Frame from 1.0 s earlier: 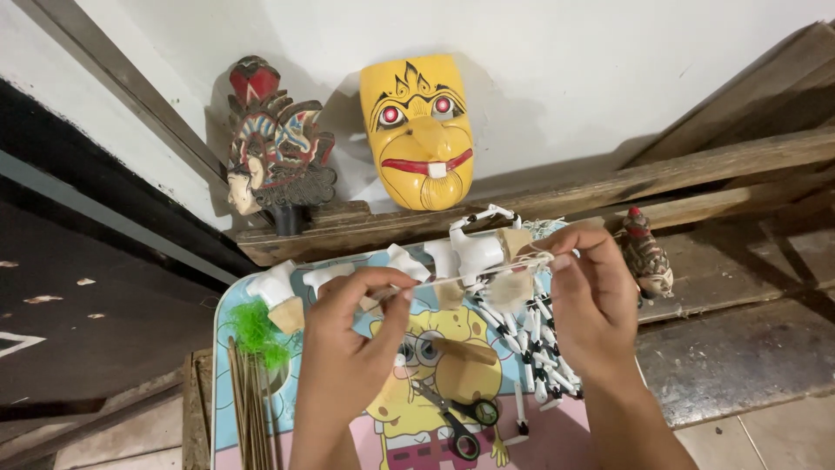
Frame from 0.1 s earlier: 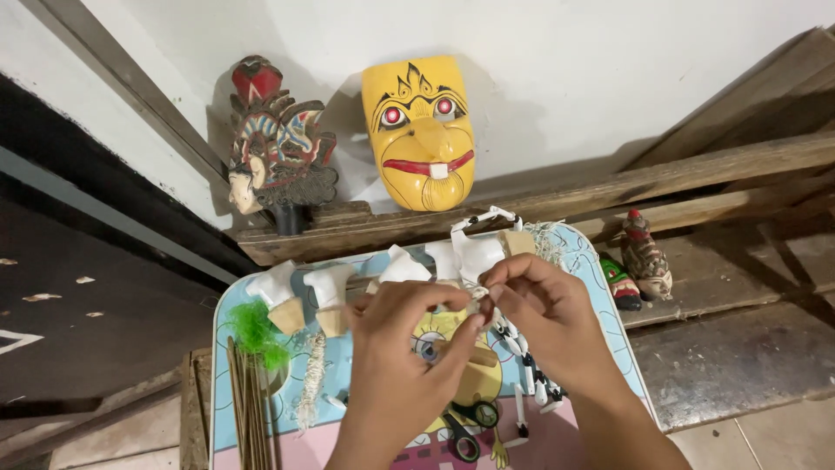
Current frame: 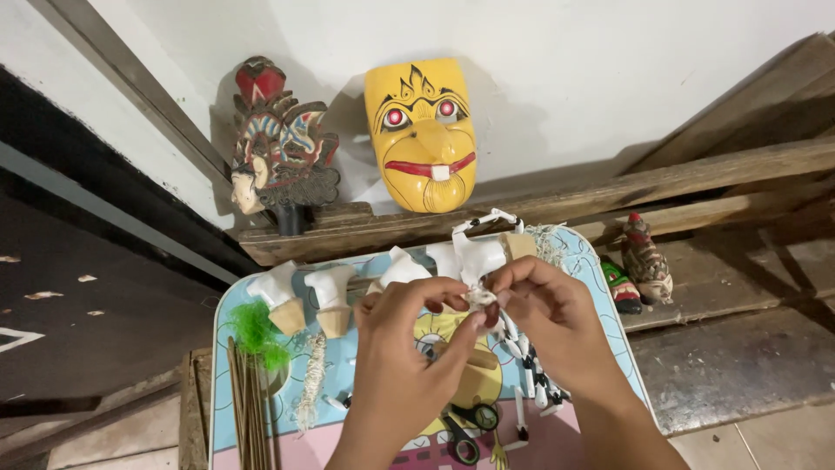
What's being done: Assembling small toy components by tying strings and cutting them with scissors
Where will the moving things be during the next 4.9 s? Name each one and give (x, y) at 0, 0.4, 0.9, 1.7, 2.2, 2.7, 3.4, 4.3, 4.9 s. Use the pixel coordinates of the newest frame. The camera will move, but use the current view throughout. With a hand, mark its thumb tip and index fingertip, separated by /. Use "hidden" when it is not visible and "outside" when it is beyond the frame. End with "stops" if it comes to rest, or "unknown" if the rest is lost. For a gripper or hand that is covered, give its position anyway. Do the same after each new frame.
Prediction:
tangled bundle of white string: (480, 300) (457, 334) (466, 347) (415, 339) (390, 325) (394, 331) (428, 339) stops
left hand: (478, 319)/(471, 303) (459, 308)/(456, 301) (452, 319)/(457, 310) (453, 320)/(439, 319) (423, 306)/(414, 300) (433, 315)/(417, 310) (465, 323)/(444, 322) (472, 325)/(439, 310) (461, 318)/(437, 311)
right hand: (497, 296)/(491, 297) (495, 301)/(488, 285) (486, 310)/(484, 301) (516, 314)/(528, 309) (605, 282)/(611, 279) (616, 274)/(628, 266) (487, 333)/(496, 317) (496, 332)/(494, 335) (495, 328)/(491, 303)

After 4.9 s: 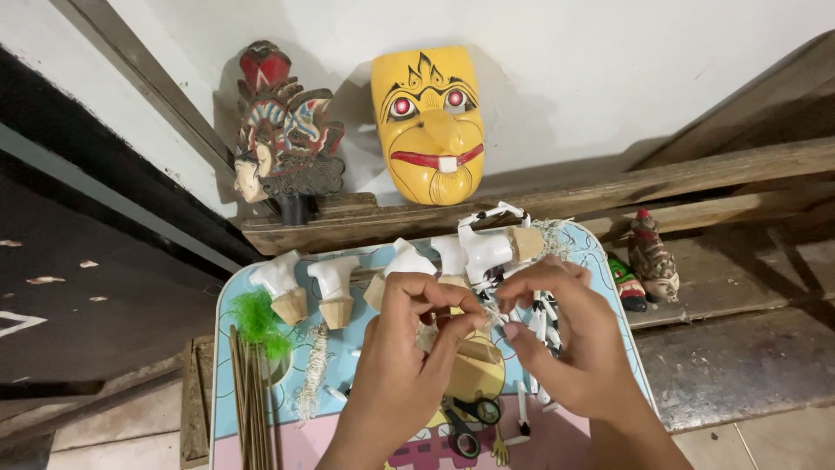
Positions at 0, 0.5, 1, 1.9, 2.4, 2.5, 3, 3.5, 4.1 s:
tangled bundle of white string: (429, 336) (428, 335) (432, 337) (485, 339) (490, 333) (481, 341) (481, 329) (477, 342) (484, 336)
left hand: (469, 315)/(444, 306) (469, 314)/(447, 302) (470, 315)/(447, 304) (489, 325)/(448, 300) (476, 321)/(439, 317) (474, 321)/(437, 322) (467, 314)/(428, 308) (465, 311)/(430, 310) (481, 318)/(468, 312)
right hand: (503, 325)/(499, 300) (516, 314)/(511, 307) (492, 320)/(498, 314) (499, 318)/(502, 317) (505, 320)/(501, 323) (507, 320)/(501, 326) (499, 324)/(502, 321) (494, 321)/(494, 316) (497, 314)/(497, 314)

